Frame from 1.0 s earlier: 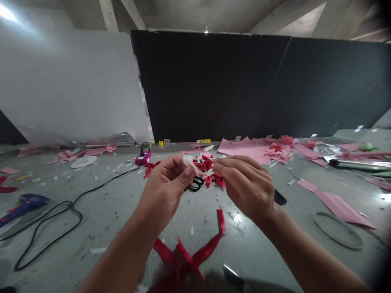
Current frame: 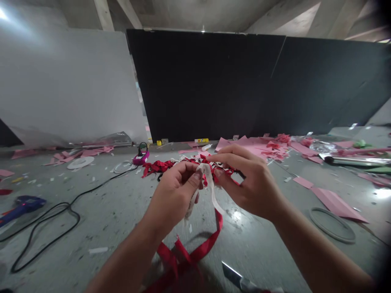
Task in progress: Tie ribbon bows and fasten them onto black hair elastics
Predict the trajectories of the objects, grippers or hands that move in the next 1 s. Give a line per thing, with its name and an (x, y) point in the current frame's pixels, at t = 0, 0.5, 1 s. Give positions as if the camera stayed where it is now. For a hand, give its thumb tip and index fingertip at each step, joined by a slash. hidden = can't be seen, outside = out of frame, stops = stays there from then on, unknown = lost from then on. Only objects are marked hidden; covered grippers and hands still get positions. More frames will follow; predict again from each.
left hand: (206, 171)/(203, 175) (207, 177)/(212, 167) (207, 183)/(215, 177)
right hand: (218, 170)/(208, 163) (214, 172)/(207, 171) (214, 176)/(210, 178)

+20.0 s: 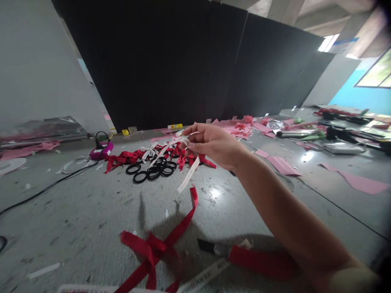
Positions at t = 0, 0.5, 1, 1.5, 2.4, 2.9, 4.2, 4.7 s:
white printed ribbon strip: (181, 146) (182, 145) (189, 148) (172, 161) (180, 157) (173, 167) (167, 169) (166, 165)
right hand: (187, 145)/(184, 136) (188, 144)/(184, 135) (191, 143)/(187, 134) (184, 155)/(180, 157) (195, 159)/(187, 149) (180, 153)/(167, 144) (157, 158)/(156, 163) (163, 149)/(160, 159)

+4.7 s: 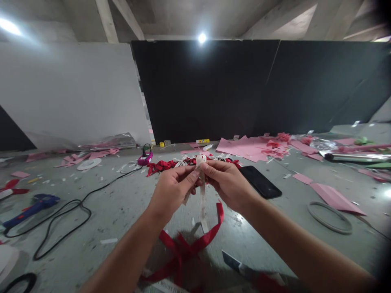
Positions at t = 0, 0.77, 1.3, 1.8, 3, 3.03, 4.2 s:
white printed ribbon strip: (202, 177) (199, 186) (200, 189) (196, 188) (205, 192) (205, 191) (198, 176)
left hand: (202, 171)/(205, 173) (205, 175)/(202, 181) (206, 175)/(207, 181) (199, 173)/(200, 175) (207, 204)/(211, 212) (207, 203)/(211, 210) (203, 178)/(196, 170)
right hand: (201, 165)/(197, 172) (200, 166)/(201, 172) (202, 165)/(201, 171) (194, 179)/(192, 173) (209, 170)/(194, 176) (210, 173)/(194, 177) (200, 174)/(197, 178)

